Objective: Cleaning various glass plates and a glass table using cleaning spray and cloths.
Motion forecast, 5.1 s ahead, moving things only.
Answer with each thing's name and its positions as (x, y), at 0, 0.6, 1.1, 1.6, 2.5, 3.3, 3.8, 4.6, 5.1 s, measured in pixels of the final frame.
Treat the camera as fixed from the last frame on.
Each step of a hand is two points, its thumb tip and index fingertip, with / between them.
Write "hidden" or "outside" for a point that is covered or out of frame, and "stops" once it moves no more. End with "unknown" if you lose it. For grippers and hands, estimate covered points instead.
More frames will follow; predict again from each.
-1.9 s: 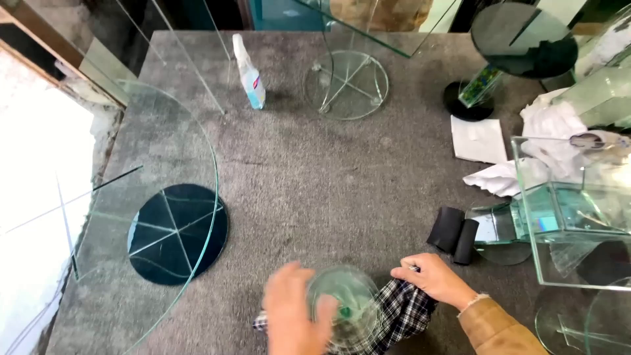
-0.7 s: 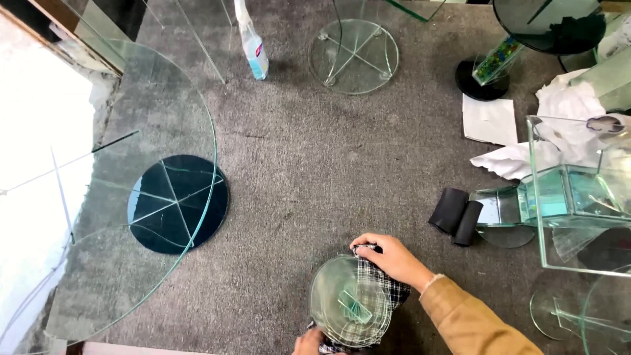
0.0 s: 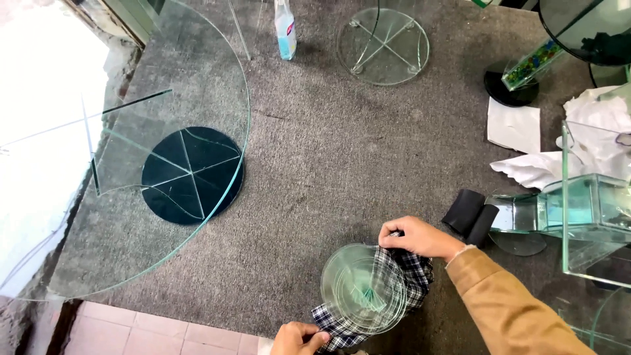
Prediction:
plaid cloth: (399, 286) (396, 280) (364, 318) (366, 308) (411, 287) (356, 318) (355, 310) (413, 284) (382, 306)
left hand: (327, 333)/(307, 348) (322, 314)/(310, 327) (319, 253)/(313, 268) (298, 285)/(288, 301) (325, 316)/(320, 325) (326, 266)/(331, 281) (305, 236)/(311, 252) (330, 312)/(320, 327) (307, 281)/(315, 275)
right hand: (379, 243)/(382, 249) (378, 231)/(374, 239) (404, 263)/(401, 276) (410, 264)/(411, 274) (430, 243)/(426, 245) (413, 265)/(402, 270) (407, 282)/(404, 291) (432, 236)/(433, 244) (394, 259)/(387, 260)

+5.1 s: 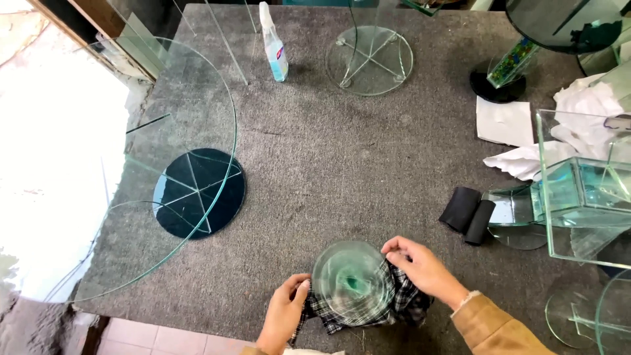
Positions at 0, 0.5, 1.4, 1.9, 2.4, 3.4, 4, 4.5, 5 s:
plaid cloth: (380, 304) (340, 311) (401, 272) (381, 288) (348, 304) (345, 306) (382, 296) (340, 307) (380, 294)
left hand: (306, 283)/(314, 278) (327, 240)/(331, 242) (319, 317)/(317, 320) (320, 298)/(325, 298) (304, 255)/(308, 266) (271, 276)/(272, 282) (300, 293)/(303, 299) (265, 288)/(265, 294) (311, 303)/(306, 311)
right hand: (388, 256)/(382, 258) (390, 284)/(395, 298) (410, 232)/(411, 241) (386, 226)/(387, 243) (395, 260)/(388, 273) (390, 272)/(388, 281) (420, 258)/(418, 264) (381, 265)/(390, 280) (404, 249)/(408, 262)

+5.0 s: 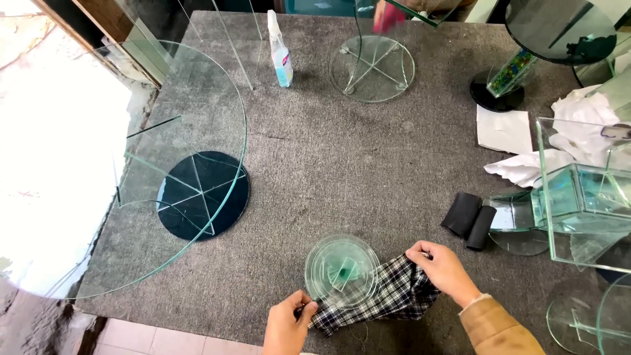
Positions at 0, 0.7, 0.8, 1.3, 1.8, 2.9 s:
plaid cloth: (383, 296) (347, 311) (356, 304) (363, 298) (358, 315) (374, 290)
left hand: (314, 304)/(309, 313) (273, 287)/(272, 298) (287, 286)/(286, 295) (298, 288)/(312, 293) (318, 238)/(313, 248) (301, 288)/(294, 305)
right hand: (407, 251)/(410, 263) (379, 271)/(381, 281) (394, 264)/(392, 269) (383, 235)/(371, 242) (394, 285)/(389, 298) (406, 243)/(406, 250)

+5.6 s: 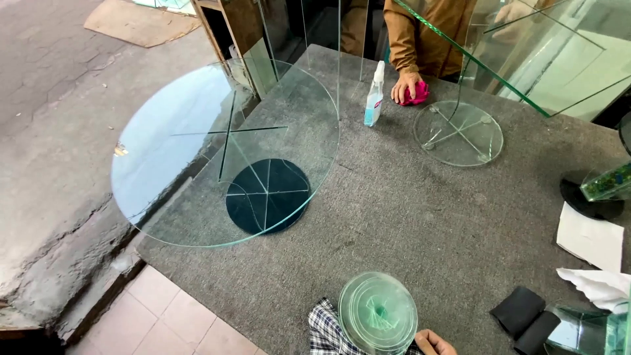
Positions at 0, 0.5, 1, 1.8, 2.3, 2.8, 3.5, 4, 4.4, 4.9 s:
plaid cloth: (330, 333) outside outside outside outside (361, 353) outside (370, 354) outside (357, 354)
right hand: (416, 331)/(416, 341) (419, 334)/(415, 344) outside outside (416, 351)/outside (406, 333)/(428, 347) (431, 330)/(440, 347) (423, 337)/outside (411, 345)/outside (410, 342)/outside

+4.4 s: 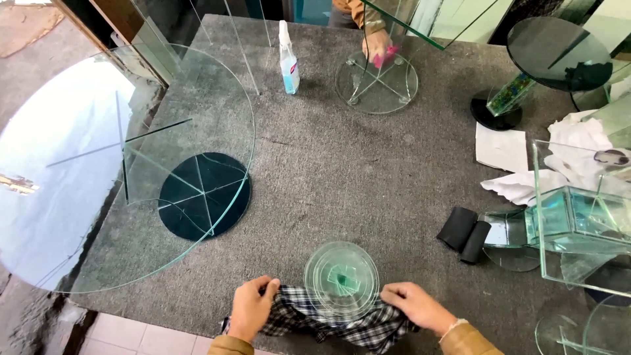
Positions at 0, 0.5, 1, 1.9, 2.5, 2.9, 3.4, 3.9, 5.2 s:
plaid cloth: (335, 320) (334, 319) (314, 308) (352, 324) (343, 314) (350, 312) (352, 314) (340, 318) (333, 308)
left hand: (278, 280)/(275, 297) (276, 276)/(276, 290) (284, 246)/(282, 252) (302, 271)/(300, 281) (286, 290)/(283, 305) (293, 289)/(293, 302) (303, 267)/(302, 282) (314, 242)/(317, 241) (280, 288)/(276, 307)
right hand: (379, 294)/(387, 310) (378, 291)/(391, 305) (360, 325)/(377, 335) (400, 321)/(407, 333) (395, 283)/(403, 296) (387, 253)/(400, 268) (373, 267)/(389, 250) (385, 294)/(396, 289) (387, 265)/(400, 276)

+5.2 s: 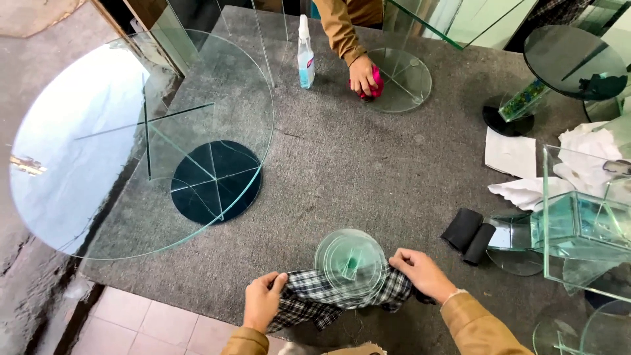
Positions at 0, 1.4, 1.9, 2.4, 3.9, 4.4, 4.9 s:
plaid cloth: (335, 296) (374, 289) (363, 309) (360, 311) (362, 310) (367, 303) (342, 300)
left hand: (285, 274)/(279, 292) (307, 278)/(298, 294) (318, 275)/(311, 287) (316, 277)/(311, 286) (316, 277)/(312, 269) (308, 232)/(311, 237) (278, 273)/(268, 281)
right hand: (389, 258)/(402, 269) (411, 241)/(423, 256) (397, 281)/(390, 286) (384, 278)/(388, 283) (390, 282)/(387, 284) (401, 273)/(398, 272) (385, 266)/(388, 264)

